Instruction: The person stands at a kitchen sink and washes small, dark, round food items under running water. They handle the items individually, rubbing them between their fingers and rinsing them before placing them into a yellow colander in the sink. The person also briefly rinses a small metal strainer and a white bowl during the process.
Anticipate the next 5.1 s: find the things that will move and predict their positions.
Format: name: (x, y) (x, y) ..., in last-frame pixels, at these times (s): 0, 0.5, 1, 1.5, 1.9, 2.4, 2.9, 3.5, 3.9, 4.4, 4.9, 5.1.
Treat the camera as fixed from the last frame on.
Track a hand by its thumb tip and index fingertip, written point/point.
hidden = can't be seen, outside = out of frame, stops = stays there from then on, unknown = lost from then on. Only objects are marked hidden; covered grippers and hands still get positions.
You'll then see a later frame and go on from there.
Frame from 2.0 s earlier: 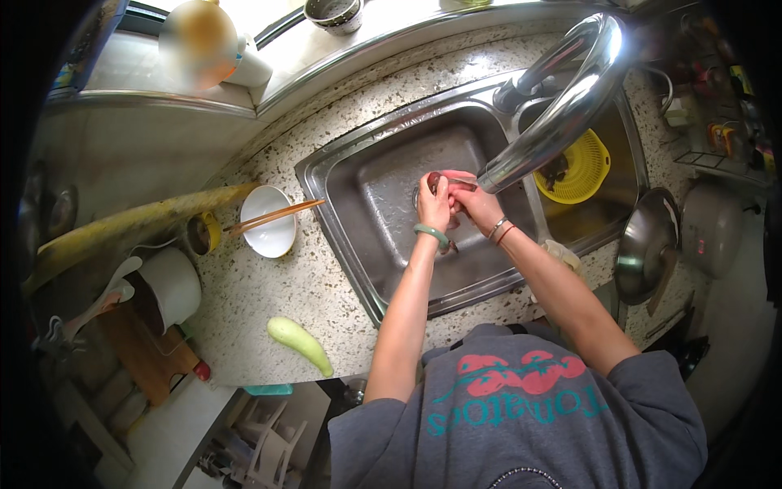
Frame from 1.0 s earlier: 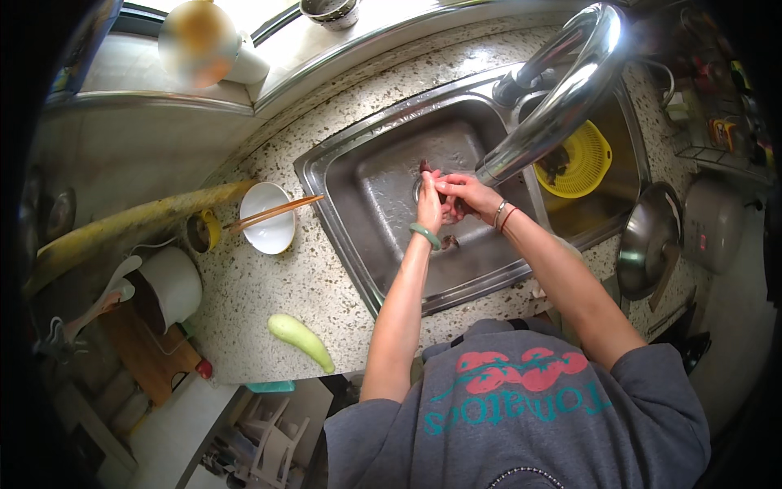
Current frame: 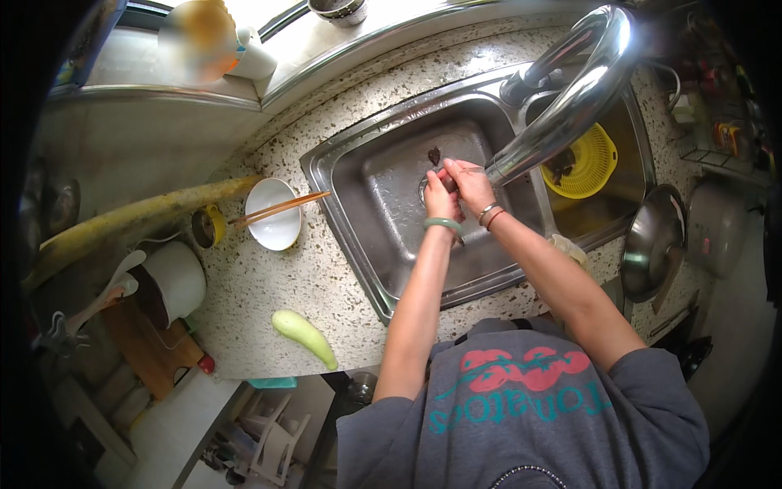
dark reddish food piece: (447, 181) (444, 188) (444, 185) (448, 183) (446, 186) (448, 181) (457, 180) (457, 179) (456, 179) (512, 192) (572, 176) hidden
left hand: (428, 171)/(446, 174) (438, 172)/(449, 186) (432, 173)/(447, 182) (440, 168)/(462, 173) (450, 179)/(451, 173) (438, 176)/(444, 179) (447, 173)/(451, 173) (476, 170)/(474, 159) (441, 150)/(454, 144) (498, 164)/(494, 152) (562, 166)/(563, 161) (510, 176)/(509, 168)
right hand: (446, 165)/(440, 177) (450, 177)/(441, 180) (450, 173)/(443, 175) (454, 172)/(451, 178) (454, 164)/(443, 179) (445, 165)/(446, 190) (453, 164)/(443, 175) (465, 156)/(455, 157) (463, 159)/(455, 158) (512, 171)/(504, 161) (587, 170)/(578, 165) (587, 166)/(582, 161)

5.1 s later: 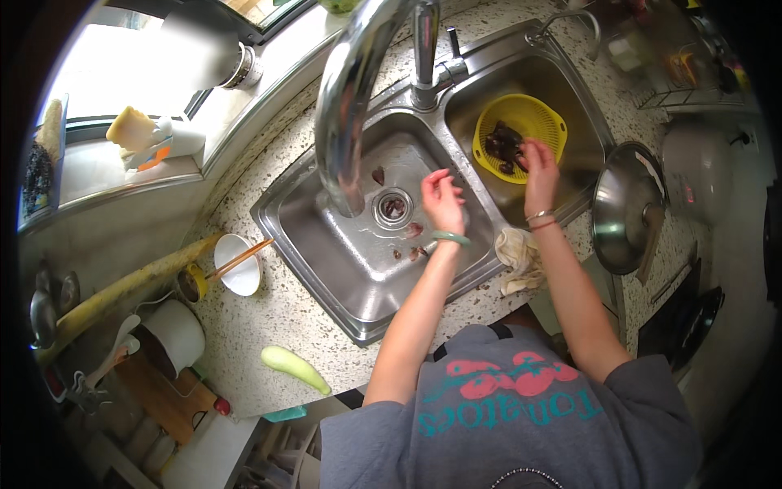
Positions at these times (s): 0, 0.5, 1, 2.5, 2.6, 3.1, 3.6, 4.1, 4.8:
dark reddish food piece: (429, 204) (413, 201) (373, 196) hidden hidden (369, 196) (380, 195) (373, 203) (373, 197)
left hand: (450, 178)/(448, 171) (409, 191)/(419, 190) (363, 189)/(377, 180) (387, 196)/(381, 184) (376, 194)/(381, 189) (363, 191)/(381, 190) (371, 188)/(378, 179) (356, 186)/(377, 188) (355, 185)/(371, 178)
right hand: (529, 146)/(524, 142) (414, 189)/(416, 183) (381, 183)/(373, 190) (387, 183)/(385, 191) (385, 189)/(386, 194) (385, 190)/(378, 194) (387, 200)/(380, 188) (384, 211)/(377, 199) (391, 196)/(381, 193)

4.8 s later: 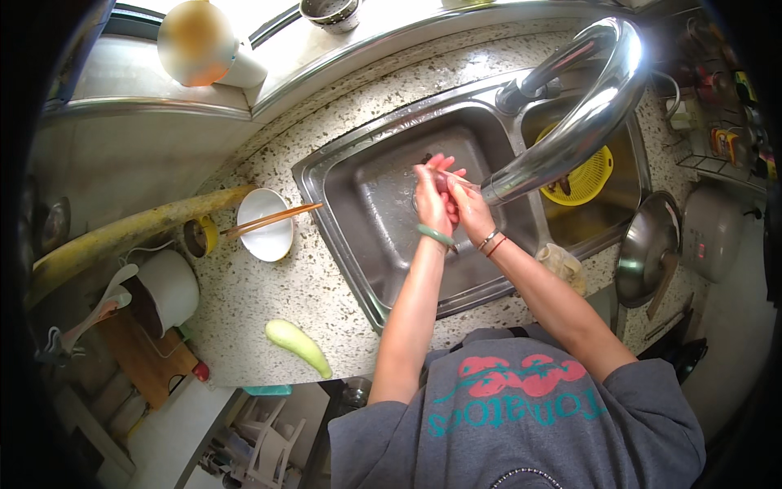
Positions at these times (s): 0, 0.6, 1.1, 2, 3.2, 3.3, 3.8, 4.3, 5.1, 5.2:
dark reddish food piece: (441, 182) (443, 185) (444, 188) (443, 179) (547, 178) (554, 178) hidden hidden hidden hidden
left hand: (422, 166)/(437, 163) (439, 173)/(433, 159) (419, 164)/(439, 176) (436, 172)/(436, 162) (459, 178)/(460, 168) (474, 183)/(462, 168) (423, 190)/(413, 176) (424, 245)/(417, 237) (429, 223)/(427, 219) (429, 215)/(426, 210)
right hand: (450, 186)/(438, 181) (447, 179)/(437, 172) (450, 173)/(436, 186) (453, 179)/(445, 178) (505, 175)/(517, 156) (536, 170)/(548, 155) (442, 179)/(435, 158) (463, 225)/(457, 209) (447, 220)/(446, 216) (444, 207)/(442, 202)

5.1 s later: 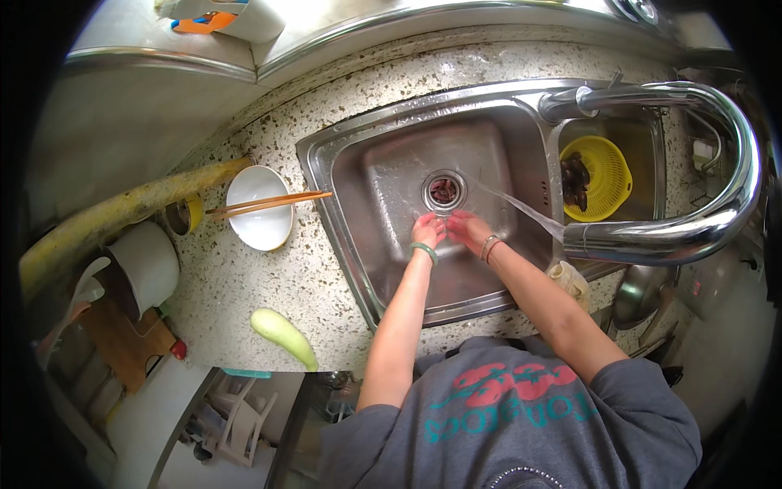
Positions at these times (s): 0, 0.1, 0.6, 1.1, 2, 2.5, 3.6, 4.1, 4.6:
small round metal sink strainer: (444, 189) (444, 189) (444, 189) (444, 189) (444, 189) (445, 190) (458, 209) (466, 226) (421, 264)
chrome faucet handle: (615, 81) (615, 81) (611, 86) (607, 92) hidden hidden hidden (618, 105) hidden
left hand: (433, 216)/(431, 210) (435, 208)/(432, 202) (431, 182)/(435, 176) (503, 173)/(505, 166) (442, 204)/(436, 197) (435, 211)/(432, 205) (438, 197)/(456, 192) (442, 212)/(466, 208) (392, 271)/(415, 262)
right hand: (454, 216)/(451, 210) (453, 202)/(451, 195) (565, 152)/(555, 141) (603, 83)/(606, 67) (465, 203)/(460, 197) (456, 215)/(450, 206) (480, 234)/(476, 221) (478, 248)/(484, 210) (443, 294)/(427, 271)

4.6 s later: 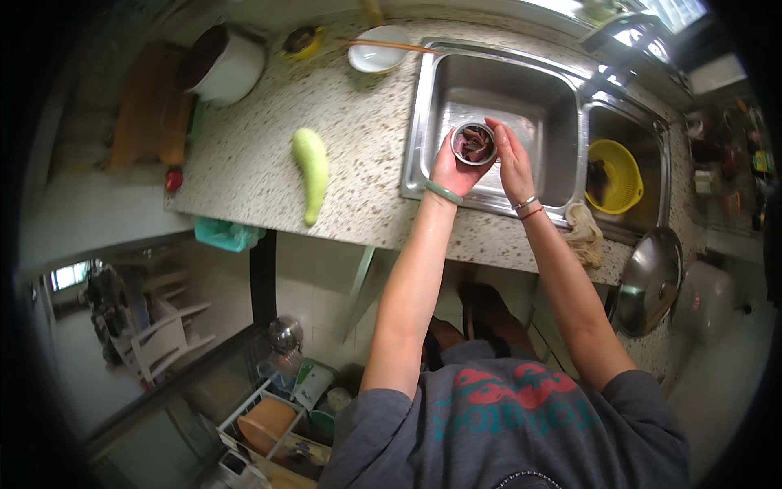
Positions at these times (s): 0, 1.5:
small round metal sink strainer: (473, 143) (221, 228)
left hand: (451, 131)/(474, 126) (230, 229)/(218, 220)
right hand: (497, 130)/(486, 122) (232, 233)/(230, 224)

